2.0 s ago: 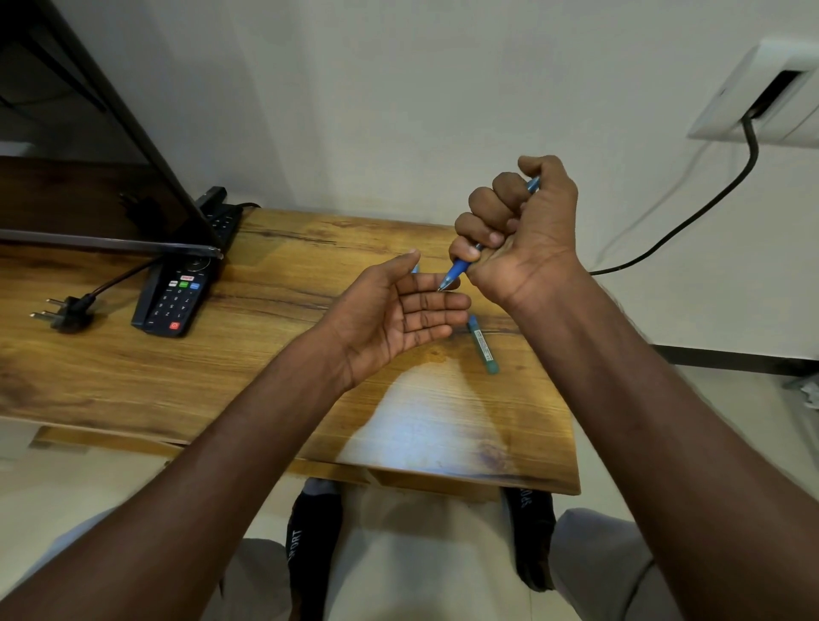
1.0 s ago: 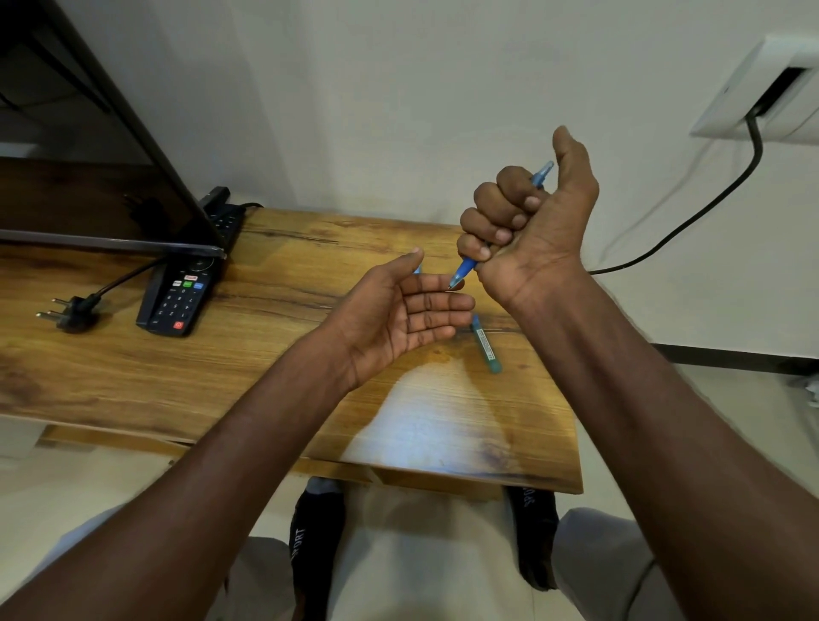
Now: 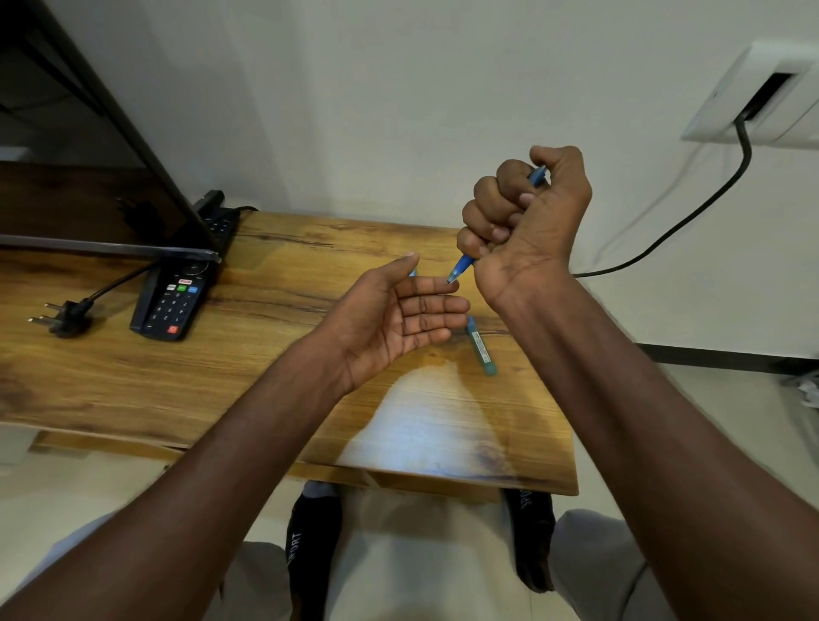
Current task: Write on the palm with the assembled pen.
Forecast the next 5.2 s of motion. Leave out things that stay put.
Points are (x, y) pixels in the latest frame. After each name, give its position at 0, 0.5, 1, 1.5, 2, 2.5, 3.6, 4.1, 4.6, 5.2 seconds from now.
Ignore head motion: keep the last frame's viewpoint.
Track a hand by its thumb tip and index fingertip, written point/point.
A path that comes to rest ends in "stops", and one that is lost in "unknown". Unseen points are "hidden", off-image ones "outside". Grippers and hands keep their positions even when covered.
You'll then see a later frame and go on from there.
blue click pen: (499, 224) (487, 219) (476, 217) (464, 213) (462, 217) (469, 214) (472, 215) (474, 216) (476, 212) (484, 216)
right hand: (528, 154)/(527, 205) (534, 147)/(509, 189) (517, 147)/(498, 188) (502, 148)/(487, 189) (500, 149)/(484, 186) (512, 147)/(491, 185) (514, 152)/(498, 188) (514, 156)/(501, 185) (515, 150)/(498, 181) (524, 153)/(511, 184)

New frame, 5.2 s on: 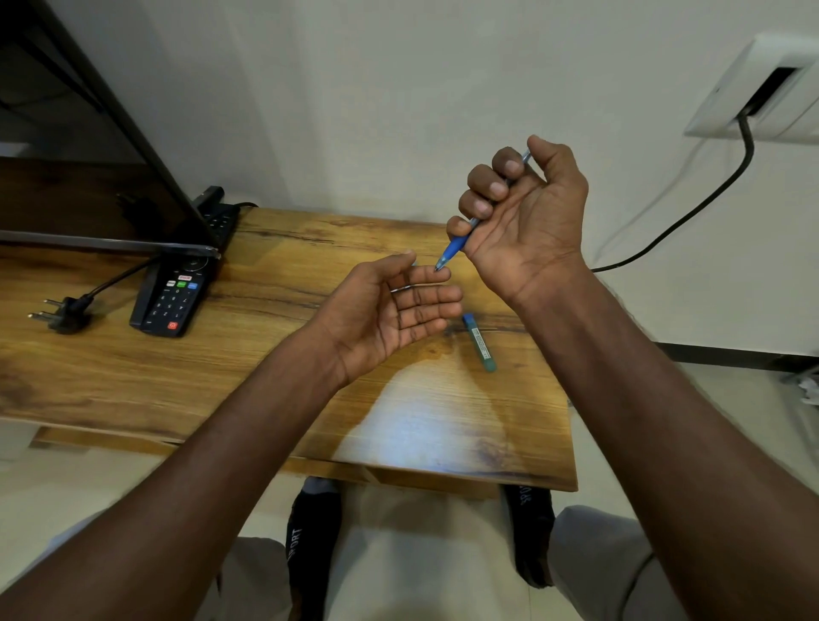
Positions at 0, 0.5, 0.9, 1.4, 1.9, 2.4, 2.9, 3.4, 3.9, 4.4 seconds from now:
right hand: (524, 148)/(511, 179) (520, 155)/(513, 181) (525, 154)/(512, 179) (526, 157)/(518, 180) (525, 158)/(515, 182) (521, 158)/(516, 180) (527, 158)/(511, 177) (524, 166)/(518, 182) (526, 174)/(516, 184) (530, 171)/(522, 185)

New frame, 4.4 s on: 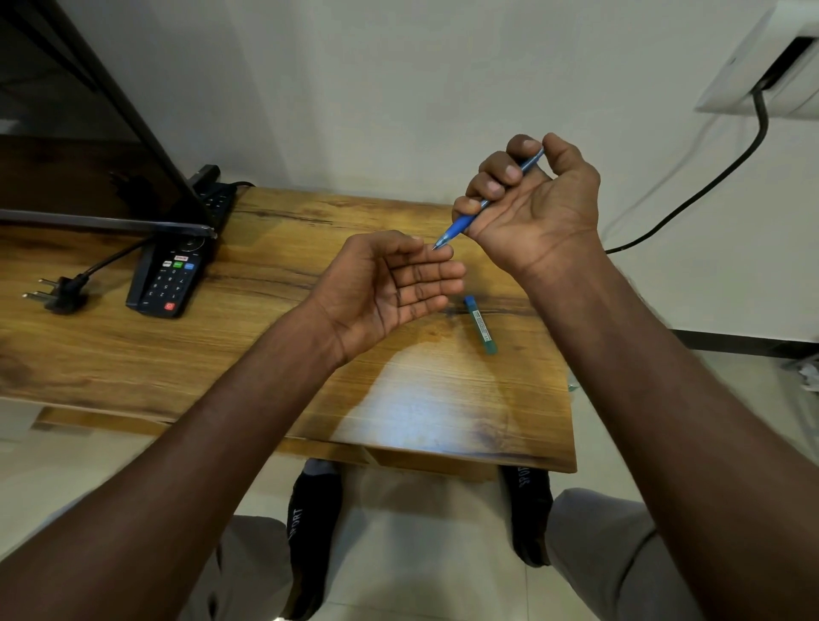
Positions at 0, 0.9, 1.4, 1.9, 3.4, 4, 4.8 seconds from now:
blue click pen: (489, 200) (483, 205) (485, 212) (484, 213) (485, 190) (481, 181) (479, 183)
left hand: (421, 251)/(453, 261) (428, 250)/(450, 265) (431, 248)/(448, 266) (434, 249)/(449, 268) (415, 237)/(451, 265) (409, 234)/(446, 265) (409, 233)/(445, 262)
right hand: (535, 147)/(526, 160) (549, 139)/(520, 169) (528, 150)/(531, 183) (527, 151)/(529, 179) (521, 105)/(516, 156) (509, 98)/(487, 144) (517, 111)/(486, 134)

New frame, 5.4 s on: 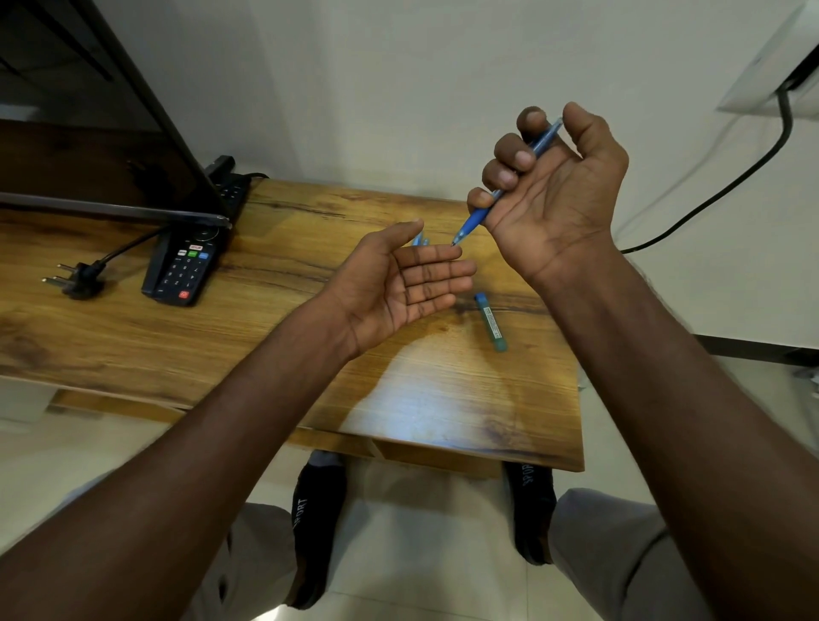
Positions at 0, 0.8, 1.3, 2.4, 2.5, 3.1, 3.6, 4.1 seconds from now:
blue click pen: (507, 183) (508, 195) (510, 186) (513, 190) (511, 192) (513, 191) (504, 198) (466, 213)
right hand: (553, 125)/(529, 138) (554, 144)/(536, 146) (557, 128)/(540, 137) (572, 110)/(540, 147) (562, 114)/(539, 148) (573, 112)/(538, 151) (560, 116)/(529, 157) (483, 163)/(459, 156)

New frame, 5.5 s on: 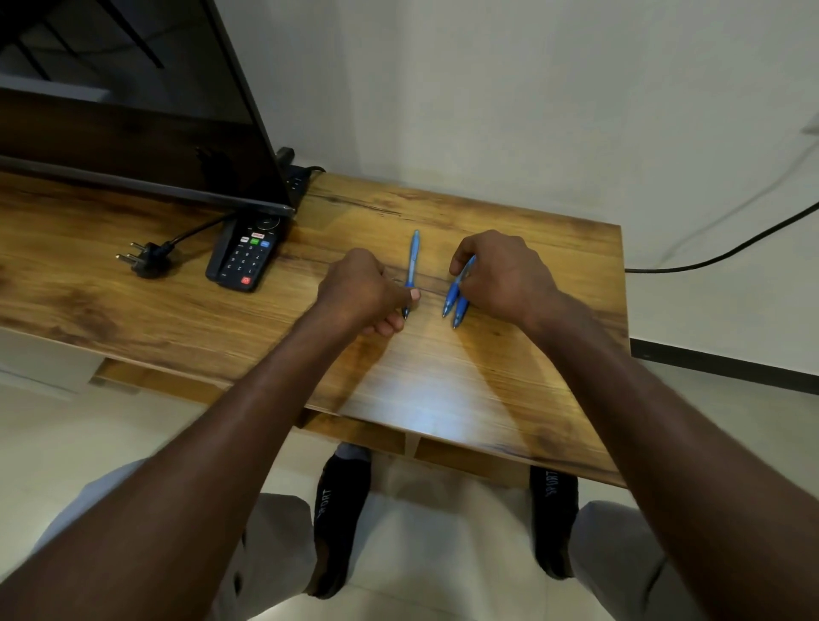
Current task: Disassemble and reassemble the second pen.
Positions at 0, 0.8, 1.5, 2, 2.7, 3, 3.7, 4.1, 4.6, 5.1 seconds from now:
blue click pen: (461, 279) (460, 281) (455, 287) (464, 266) (464, 270) (468, 270) (469, 271) (469, 249) (476, 233) (463, 303)
left hand: (418, 288)/(402, 299) (407, 255)/(404, 275) (454, 288)/(436, 286) (459, 297)/(434, 299) (465, 290)/(443, 294) (467, 288)/(448, 289) (460, 291)/(441, 293) (459, 260)/(443, 284) (466, 254)/(453, 259) (463, 323)/(453, 312)
right hand: (465, 281)/(452, 268) (461, 277)/(462, 271) (467, 276)/(451, 272) (489, 265)/(468, 263) (476, 273)/(475, 267) (475, 273)/(485, 269) (476, 276)/(486, 267) (475, 224)/(477, 255) (466, 225)/(465, 238) (518, 277)/(513, 282)

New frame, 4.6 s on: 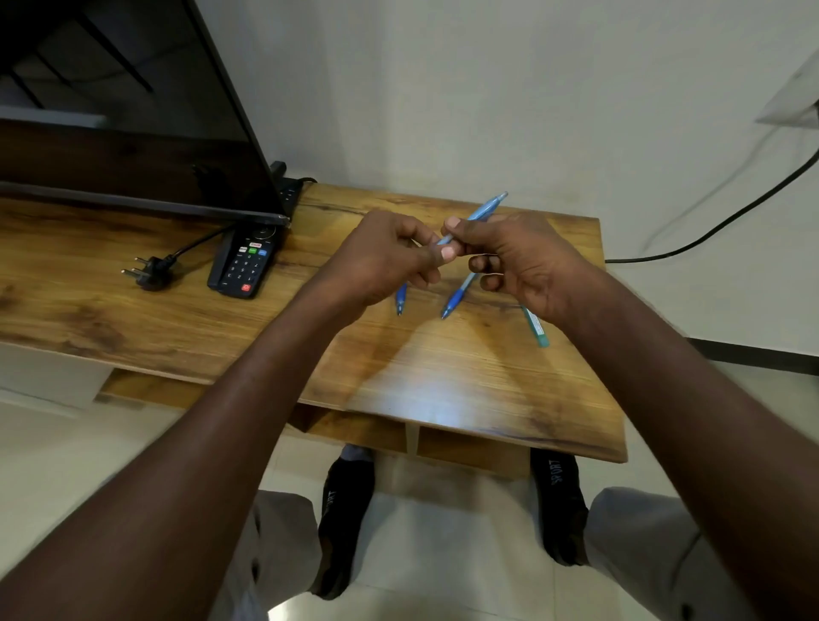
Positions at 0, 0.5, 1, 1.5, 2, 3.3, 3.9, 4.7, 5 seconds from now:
blue click pen: (458, 229) (449, 296) (455, 277) (457, 276) (445, 273) (443, 331) (415, 350) stops
teal lead refill case with blue cap: (534, 323) (534, 323) (534, 323) (534, 323) (534, 323) (531, 307) (517, 312) (483, 272) (483, 271)
small translucent pen end cap: hidden hidden hidden hidden (489, 283) (469, 339) stops
left hand: (451, 249)/(439, 255) (451, 312)/(441, 303) (478, 285)/(489, 283) (477, 281)/(461, 278) (458, 272)/(453, 289) (456, 354)/(439, 331) (467, 281)/(444, 292) (472, 255)/(469, 267) (469, 257)/(469, 266)
right hand: (450, 222)/(450, 235) (498, 266)/(495, 272) (498, 252)/(495, 259) (487, 264)/(480, 260) (494, 282)/(488, 283) (535, 311)/(537, 299) (513, 299)/(511, 296) (482, 282)/(489, 272) (488, 277)/(487, 268)

